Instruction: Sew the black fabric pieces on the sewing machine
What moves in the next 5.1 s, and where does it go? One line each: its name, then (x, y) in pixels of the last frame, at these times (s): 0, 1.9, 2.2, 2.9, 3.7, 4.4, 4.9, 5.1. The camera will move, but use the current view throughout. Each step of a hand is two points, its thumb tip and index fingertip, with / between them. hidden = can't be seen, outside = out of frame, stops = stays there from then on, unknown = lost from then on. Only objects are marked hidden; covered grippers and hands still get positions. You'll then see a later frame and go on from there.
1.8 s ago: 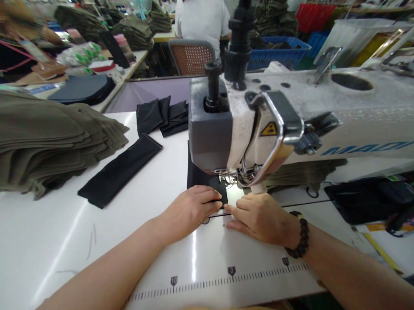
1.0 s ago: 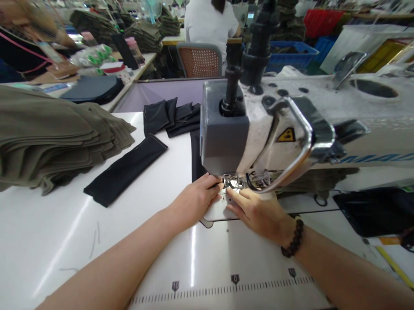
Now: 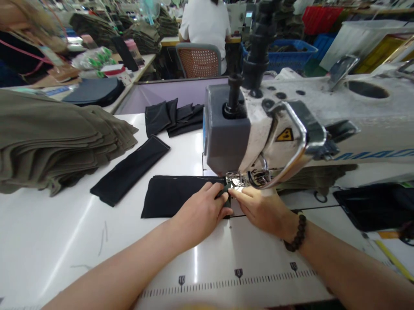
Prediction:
black fabric piece: (181, 196) (183, 174) (177, 166) stops
black and olive fabric piece: hidden (308, 176) (304, 174) (312, 178) (200, 257) (198, 237) (197, 241) (194, 238)
left hand: (233, 210)/(227, 203) (219, 191)/(224, 188) (202, 183)/(206, 180) (213, 223)/(223, 204) (145, 278)/(164, 267) (157, 248)/(144, 212) (156, 253)/(162, 229) (154, 255)/(159, 227)
right hand: (240, 198)/(229, 193) (270, 172)/(268, 183) (277, 162)/(269, 159) (315, 190)/(320, 207) outside/(254, 273) (243, 239)/(241, 211) (246, 238)/(237, 227) (243, 230)/(238, 221)

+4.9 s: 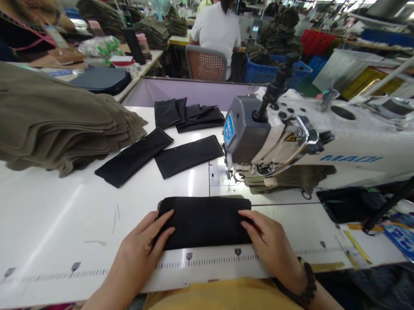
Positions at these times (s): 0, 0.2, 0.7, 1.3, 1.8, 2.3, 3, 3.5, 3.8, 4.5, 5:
black and olive fabric piece: (204, 222) (202, 220) (201, 221) (201, 221) (201, 221) (203, 222) (204, 222) (201, 221) (200, 219) (202, 219) (215, 182)
left hand: (170, 230)/(173, 212) (168, 231)/(171, 210) (167, 232)/(170, 212) (167, 232)/(169, 213) (169, 229)/(170, 212) (164, 225)/(168, 214) (165, 223)/(168, 214) (184, 225)/(194, 211) (208, 233)/(203, 207) (192, 234)/(188, 210) (220, 184)/(222, 175)
right hand: (247, 222)/(238, 214) (243, 216)/(239, 210) (242, 216)/(237, 209) (241, 215)/(235, 208) (243, 214)/(237, 206) (242, 216)/(238, 207) (241, 215)/(238, 206) (214, 226)/(207, 210) (202, 235)/(199, 208) (203, 235)/(204, 208) (232, 211)/(226, 202)

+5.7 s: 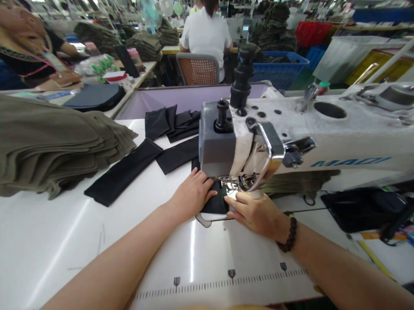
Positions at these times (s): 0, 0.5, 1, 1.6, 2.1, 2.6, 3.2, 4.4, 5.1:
black and olive fabric piece: (210, 183) (210, 182) (207, 179) (198, 169) (194, 165) (192, 166) (179, 210) (179, 180) (168, 180)
left hand: (215, 191)/(213, 186) (216, 189)/(214, 186) (220, 207)/(222, 204) (220, 196)/(221, 196) (217, 192)/(219, 189) (216, 193)/(216, 190) (224, 219)/(219, 215) (213, 192)/(218, 193) (173, 180)/(186, 162)
right hand: (229, 212)/(226, 201) (228, 212)/(227, 201) (227, 219)/(228, 211) (227, 206)/(225, 196) (227, 202)/(226, 195) (229, 201)/(225, 193) (237, 212)/(230, 213) (237, 202)/(226, 194) (237, 203)/(226, 194)

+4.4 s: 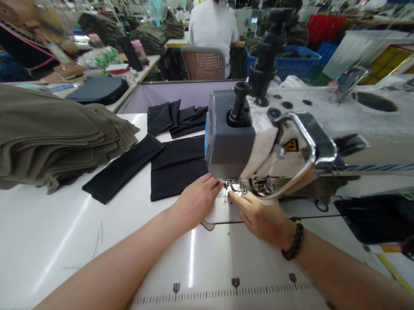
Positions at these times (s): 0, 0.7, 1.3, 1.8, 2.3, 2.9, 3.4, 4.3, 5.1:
black and olive fabric piece: (181, 178) (169, 179) (202, 226) (213, 190) (213, 180) (213, 179) (210, 178) (200, 161) (182, 210)
left hand: (217, 193)/(222, 194) (175, 179)/(189, 160) (195, 234)/(203, 219) (222, 206)/(226, 194) (222, 197)/(225, 192) (222, 194)/(224, 194) (224, 213)/(225, 210) (222, 195)/(223, 193) (228, 210)/(222, 204)
right hand: (243, 205)/(231, 195) (242, 206)/(230, 196) (241, 208)/(230, 200) (241, 215)/(232, 210) (238, 209)/(227, 199) (240, 208)/(227, 197) (241, 216)/(233, 214) (242, 204)/(231, 193) (240, 204)/(228, 197)

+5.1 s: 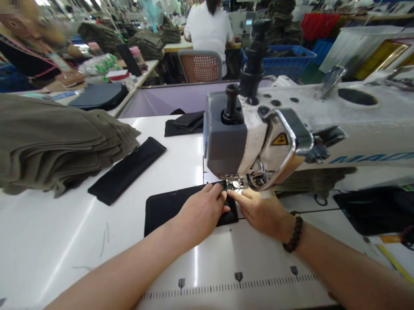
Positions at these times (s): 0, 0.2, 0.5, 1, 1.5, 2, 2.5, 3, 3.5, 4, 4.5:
black and olive fabric piece: (184, 208) (183, 209) (184, 206) (185, 197) (184, 179) (184, 174) (183, 158) (190, 160) stops
black and olive fabric piece: hidden hidden hidden hidden (305, 178) (303, 179) (310, 188) (319, 199) (236, 299) (188, 260) (192, 249)
left hand: (229, 207)/(223, 202) (228, 206)/(223, 201) (230, 219)/(223, 219) (222, 213)/(225, 209) (217, 192)/(225, 188) (216, 191)/(225, 188) (202, 182)/(212, 177) (228, 249)/(247, 227) (188, 282)/(206, 280) (150, 272)/(163, 280) (155, 259)/(164, 236)
right hand: (240, 201)/(229, 194) (241, 202)/(228, 195) (243, 215)/(237, 217) (244, 208)/(239, 211) (271, 176)/(272, 173) (274, 172)/(272, 171) unknown

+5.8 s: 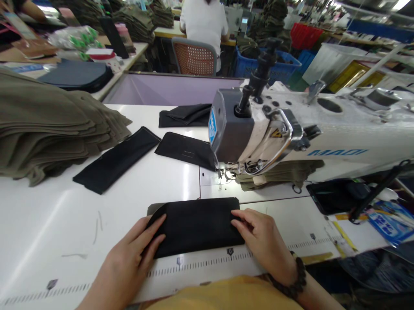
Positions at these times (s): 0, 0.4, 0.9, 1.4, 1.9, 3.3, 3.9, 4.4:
black and olive fabric piece: (193, 226) (194, 226) (197, 226) (198, 228) (198, 229) (193, 222) (192, 225) (205, 181)
left hand: (159, 238)/(165, 215) (160, 237)/(164, 215) (154, 232)/(159, 217) (150, 235)/(158, 219) (151, 230)/(159, 216) (202, 244)/(197, 211) (160, 238)/(158, 210) (209, 181)/(208, 168)
right hand: (236, 220)/(230, 214) (235, 220)/(230, 210) (235, 219)/(231, 210) (235, 221)/(234, 211) (234, 220)/(233, 212) (200, 240)/(194, 213) (200, 237)/(194, 214) (220, 215)/(216, 205)

